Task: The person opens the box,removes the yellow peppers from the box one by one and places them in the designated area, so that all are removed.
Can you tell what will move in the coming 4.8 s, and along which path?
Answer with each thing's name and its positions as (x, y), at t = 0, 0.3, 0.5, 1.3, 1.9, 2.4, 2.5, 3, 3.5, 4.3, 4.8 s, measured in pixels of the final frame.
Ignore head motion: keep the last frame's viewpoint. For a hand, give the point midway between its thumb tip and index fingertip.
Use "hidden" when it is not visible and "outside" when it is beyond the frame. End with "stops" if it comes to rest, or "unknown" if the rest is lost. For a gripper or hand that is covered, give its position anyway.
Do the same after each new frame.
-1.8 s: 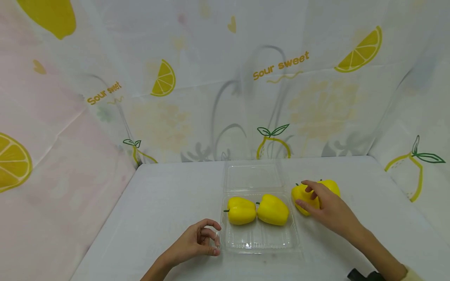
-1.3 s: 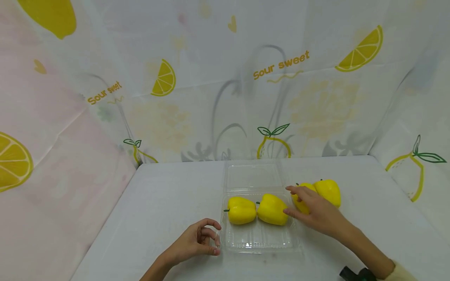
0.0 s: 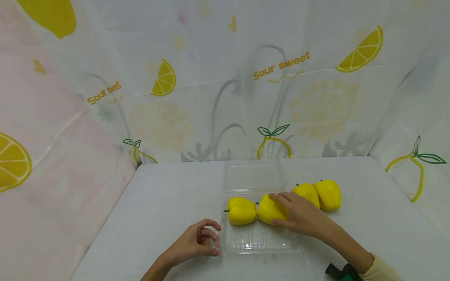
yellow bell pepper: (272, 209) (272, 210) (272, 210) (277, 207) (288, 202) (298, 202) (300, 203) (312, 205) (322, 213) (321, 224) (318, 227)
right hand: (267, 210) (267, 211) (267, 211) (272, 208) (283, 204) (294, 203) (296, 203) (308, 205) (315, 211) (314, 222) (312, 223)

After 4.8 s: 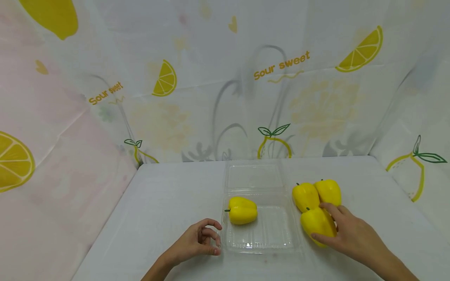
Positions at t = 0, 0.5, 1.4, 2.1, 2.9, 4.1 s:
right hand: (313, 222) (309, 224) (307, 213) (287, 206) (257, 210) (236, 214)

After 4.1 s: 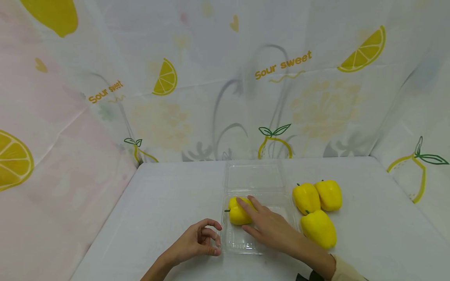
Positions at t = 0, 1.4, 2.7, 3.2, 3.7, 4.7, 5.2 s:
yellow bell pepper: (243, 211) (243, 211) (263, 211) (277, 206) (291, 204) (322, 202) (333, 206)
right hand: (237, 215) (236, 214) (256, 212) (268, 207) (284, 203) (313, 201) (326, 205)

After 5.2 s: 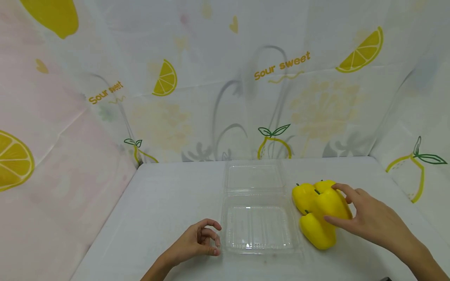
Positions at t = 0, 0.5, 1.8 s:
yellow bell pepper: (332, 206) (340, 212) (346, 224)
right hand: (326, 205) (336, 209) (342, 218)

